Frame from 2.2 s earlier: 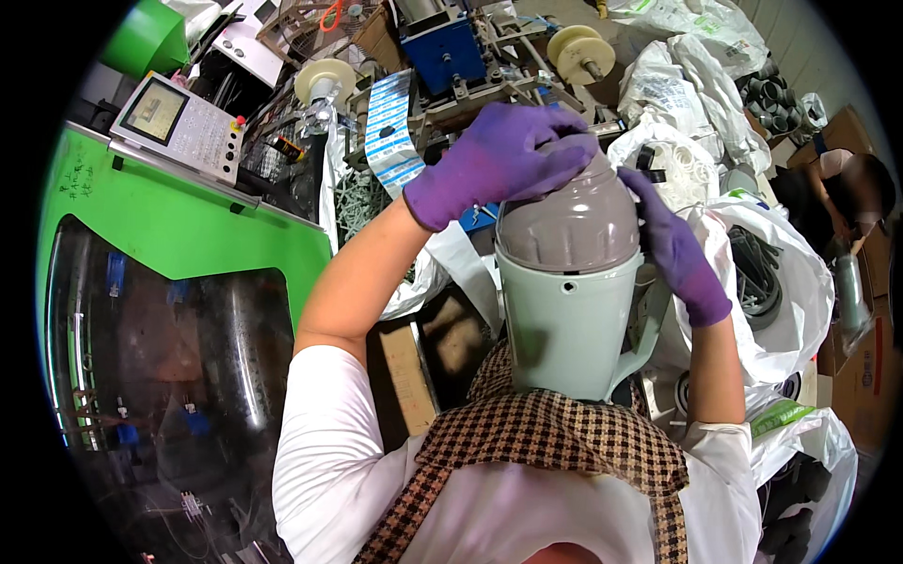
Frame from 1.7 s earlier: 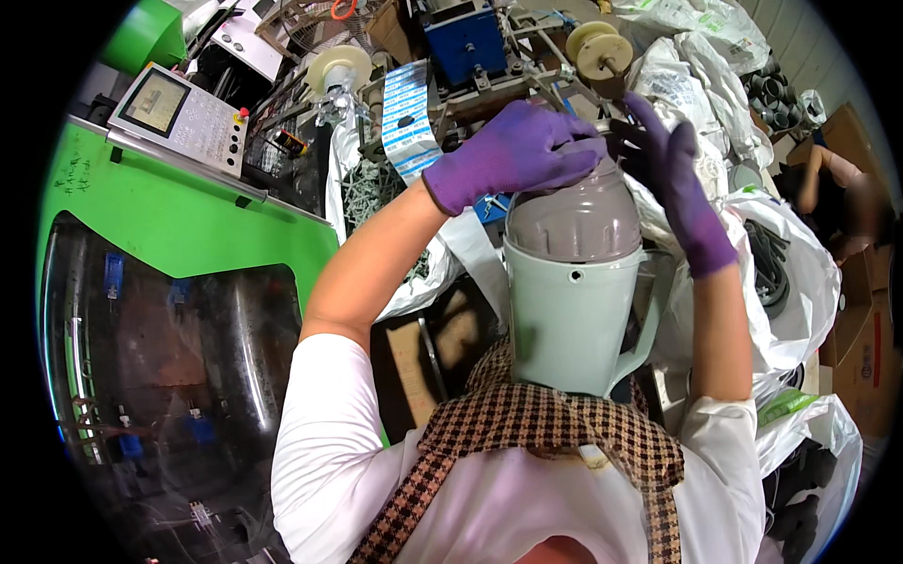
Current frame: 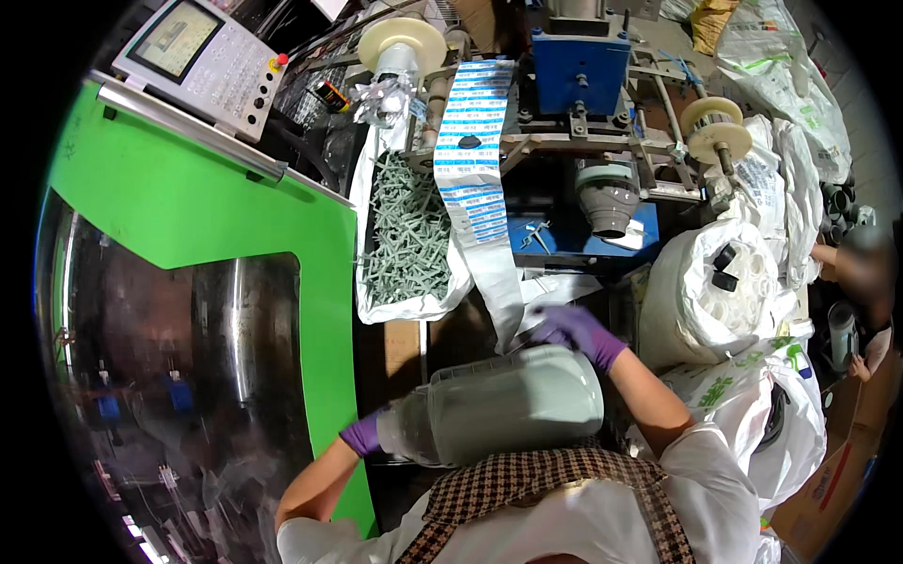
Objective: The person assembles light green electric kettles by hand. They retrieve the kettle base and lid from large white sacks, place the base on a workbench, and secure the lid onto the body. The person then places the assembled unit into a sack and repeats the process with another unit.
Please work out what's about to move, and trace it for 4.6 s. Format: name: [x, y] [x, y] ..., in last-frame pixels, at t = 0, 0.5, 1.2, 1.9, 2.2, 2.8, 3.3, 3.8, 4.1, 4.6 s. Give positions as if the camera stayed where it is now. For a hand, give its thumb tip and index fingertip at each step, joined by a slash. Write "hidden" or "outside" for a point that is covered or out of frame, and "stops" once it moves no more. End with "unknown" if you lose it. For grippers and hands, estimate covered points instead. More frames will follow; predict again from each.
light green kettle with grey top: [494, 409] [522, 288] [611, 185] [646, 214] stops
light green kettle with grey top: [607, 190] [620, 308] [631, 397] [678, 391] [736, 428] [577, 363] [612, 369] [695, 435] [685, 456] [566, 481]
light green arched carry handle: hidden hidden hidden hidden hidden hidden [823, 403] [854, 349] [839, 340] [778, 339]
left hand: [418, 414]/[438, 402] [469, 355]/[450, 325] [601, 214]/[619, 191] [627, 340]/[666, 304] [627, 466]/[653, 442] [622, 198]/[617, 212] [677, 224]/[673, 232] [788, 308]/[785, 318] [794, 316]/[791, 352] [609, 431]/[652, 415]
right hand: [552, 310]/[539, 315] [639, 369]/[627, 350] [629, 436]/[646, 399] [643, 413]/[670, 370] [646, 426]/[686, 377] [727, 429]/[727, 428] [799, 470]/[805, 463] [814, 429]/[823, 406] [787, 404]/[786, 392] [703, 439]/[737, 390]

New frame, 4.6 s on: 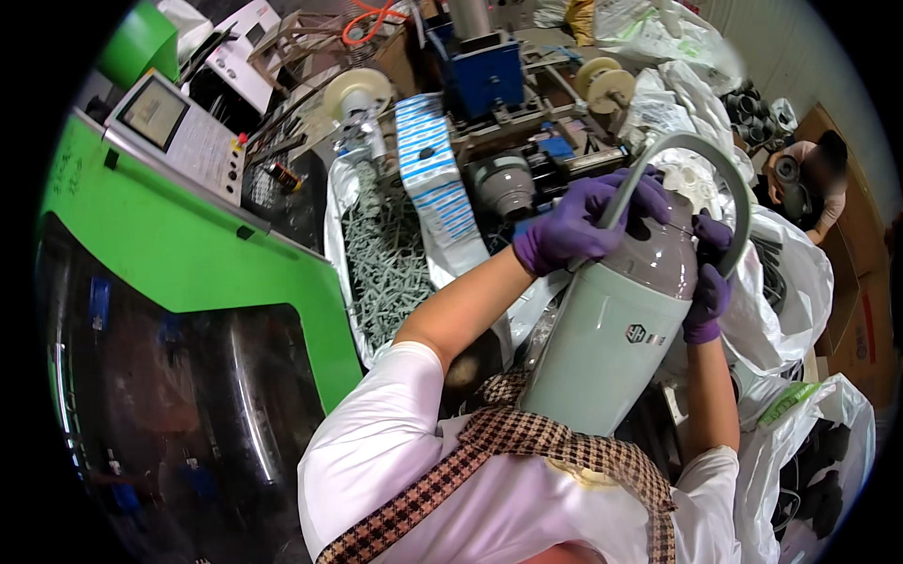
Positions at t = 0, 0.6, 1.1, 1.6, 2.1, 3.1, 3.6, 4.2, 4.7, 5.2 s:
light green kettle with grey top: [614, 324] [548, 406] [618, 402] [649, 352] [644, 357] [778, 348] [840, 296] hidden hidden hidden
light green arched carry handle: [689, 142] [532, 193] [583, 450] [656, 391] [662, 372] [807, 403] [825, 315] hidden hidden hidden
dark grey round kettle base: hidden hidden hidden outside [734, 428] [816, 408] [802, 343] hidden hidden hidden
green sliding machine door with window: [183, 310] [183, 310] [183, 310] [183, 310] [183, 310] [183, 310] [183, 310] [183, 310] [178, 321] [196, 448]
left hand: [615, 251]/[640, 233] [507, 191]/[566, 192] [705, 321]/[712, 317] [634, 245]/[646, 239] [516, 256]/[541, 260] [818, 332]/[827, 261] [771, 444]/[791, 431] [291, 230]/[265, 222] [191, 157]/[198, 169] [171, 253]/[181, 264]
right hand: [704, 268]/[705, 223] [586, 411]/[592, 369] outside outside [707, 472]/[738, 436] [792, 399]/[794, 380] [820, 359]/[814, 348] [828, 316]/[831, 310] [573, 265]/[572, 265] [437, 355]/[434, 355]

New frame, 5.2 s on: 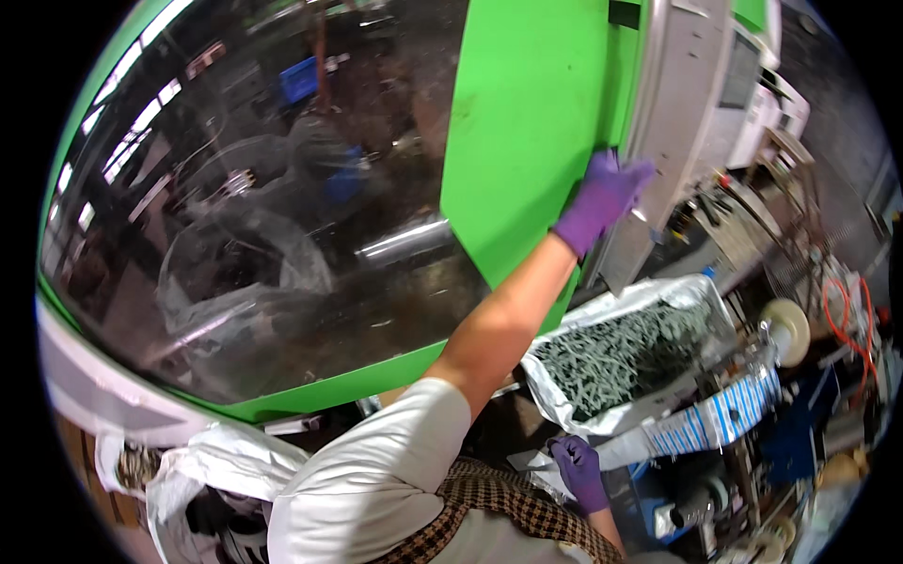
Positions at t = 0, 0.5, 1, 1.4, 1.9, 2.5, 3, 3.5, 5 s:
light green kettle body: hidden [332, 79] [343, 101] [351, 75] [585, 293] [645, 487] [644, 485] [636, 534] [663, 521]
green sliding machine door with window: [444, 219] [153, 278] [161, 381] [151, 332] [293, 240] [562, 158] [591, 171] stops
light green cross-shaped plastic sprue: hidden hidden [411, 83] [412, 107] [595, 344] [620, 507] [607, 498] [594, 562] hidden
left hand: [649, 162]/[634, 169] [247, 324]/[268, 353] [213, 295]/[227, 309] [223, 288]/[237, 304] [408, 219]/[445, 230] [693, 163]/[680, 159] [693, 367]/[699, 351] [599, 553]/[613, 545] [684, 428]/[691, 423]
right hand: [555, 449]/[554, 444] [461, 265]/[461, 249] [378, 90]/[390, 88] [388, 126]/[399, 124] [576, 388]/[579, 377] [573, 529]/[585, 522] [557, 511]/[573, 502] [650, 552]/[659, 544] [570, 538]/[579, 548]

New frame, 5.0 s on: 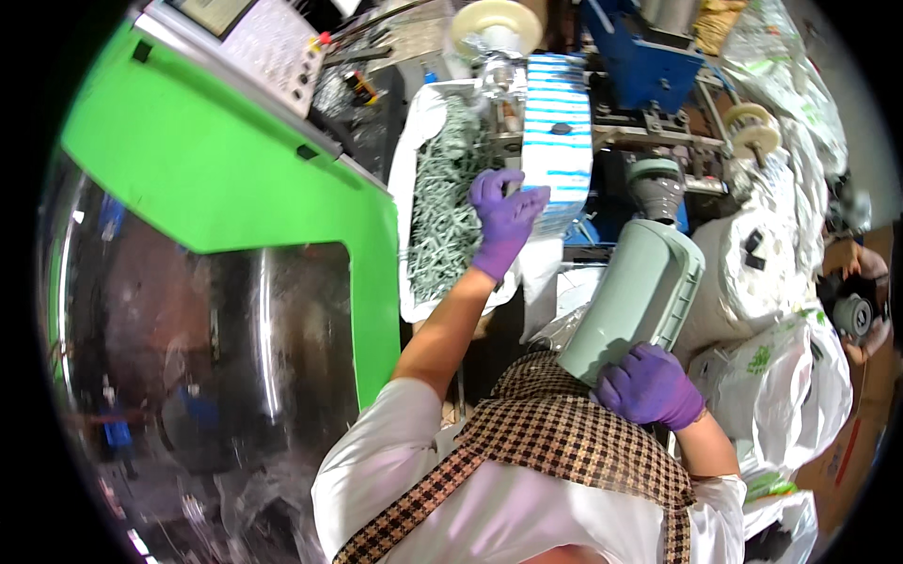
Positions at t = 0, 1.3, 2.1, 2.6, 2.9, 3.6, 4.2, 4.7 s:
light green kettle body: [632, 300] [747, 521] [736, 532] [742, 523] [729, 515] [766, 552] [730, 468] [661, 426]
grey dome-shaped kettle top: hidden hidden outside [789, 523] [792, 560] [816, 516] [813, 412] [719, 341]
left hand: [545, 200]/[541, 190] [783, 497]/[792, 499] [757, 541]/[761, 543] [733, 494]/[742, 500] [780, 552]/[807, 540] [826, 478]/[838, 468] [840, 351]/[843, 329] [731, 253]/[738, 230]
right hand: [602, 388]/[619, 384] [702, 524]/[702, 519] [688, 518]/[690, 526] [745, 507]/[766, 511] [741, 543]/[753, 541] [749, 562]/[763, 552] [805, 401]/[794, 374] [749, 300]/[715, 284]

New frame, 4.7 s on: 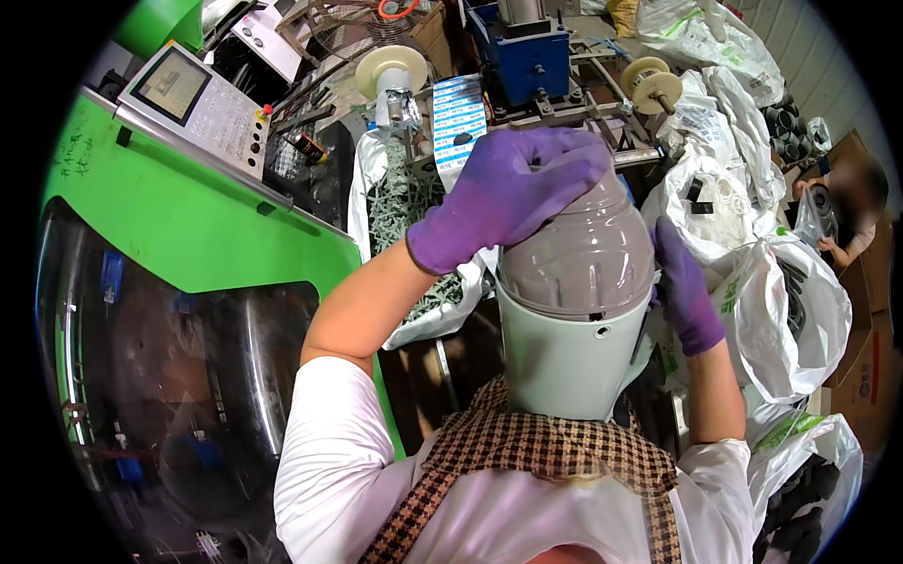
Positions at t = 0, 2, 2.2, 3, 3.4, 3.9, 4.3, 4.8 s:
light green kettle with grey top: hidden [590, 178] [610, 254] [654, 333] [765, 360] [702, 318] [724, 358] [779, 402]
light green kettle body: [567, 352] [515, 286] [510, 246] [583, 155] [556, 166] stops
grey dome-shaped kettle top: [578, 243] [435, 344] [477, 326] [586, 174] [561, 189] stops
left hand: [588, 172]/[598, 153] [419, 351]/[405, 332] [471, 346]/[439, 334] [591, 224]/[599, 204] [698, 388]/[716, 357] [701, 160]/[695, 161] [730, 208]/[728, 213] [798, 254]/[780, 276]
right hand: [662, 224]/[628, 225] [603, 222]/[620, 199] [641, 299]/[642, 283] [680, 364]/[679, 330] [710, 350]/[719, 299] [782, 500]/[784, 495] [735, 493]/[733, 493] [804, 490]/[810, 477]

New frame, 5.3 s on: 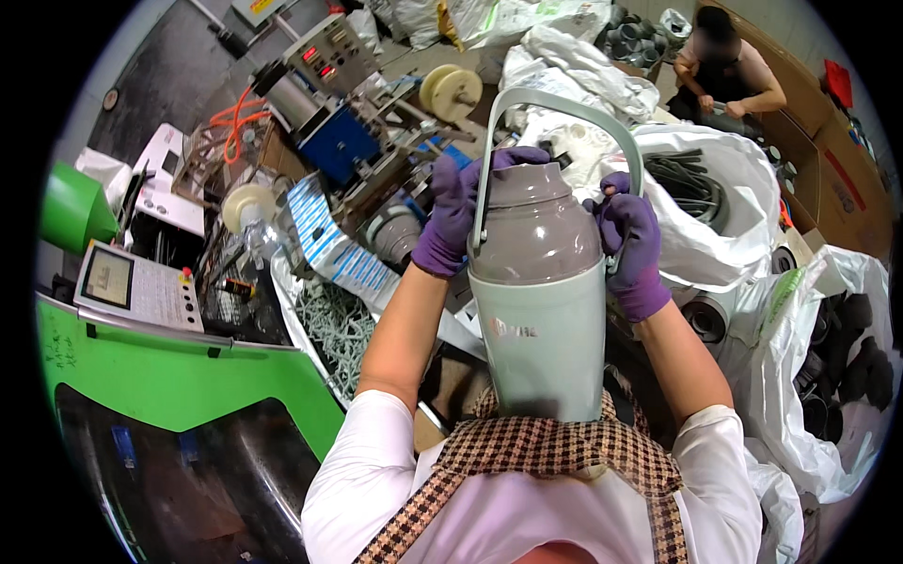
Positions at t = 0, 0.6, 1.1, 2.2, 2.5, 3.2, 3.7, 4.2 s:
light green kettle with grey top: [539, 299] [523, 301] [516, 335] [651, 424] [626, 353] [547, 323] [646, 242] [799, 176]
light green arched carry handle: [562, 102] [532, 108] [614, 159] [614, 493] [622, 413] [571, 333] [732, 319] [770, 225]
dark grey round kettle base: hidden hidden hidden [693, 525] [676, 520] [680, 370] [754, 335] [768, 230]
left hand: [430, 152]/[525, 169] [454, 242]/[480, 233] [460, 287]/[477, 265] [735, 330]/[735, 317] [651, 203]/[652, 220] [418, 281]/[422, 261] [517, 125]/[548, 94] [662, 271]/[667, 264]
right hand: [616, 202]/[609, 205] [608, 240]/[612, 230] [608, 250]/[617, 219] [709, 515]/[722, 512] [686, 529]/[701, 531] [645, 441]/[677, 387] [739, 339]/[739, 309] [802, 234]/[794, 219]

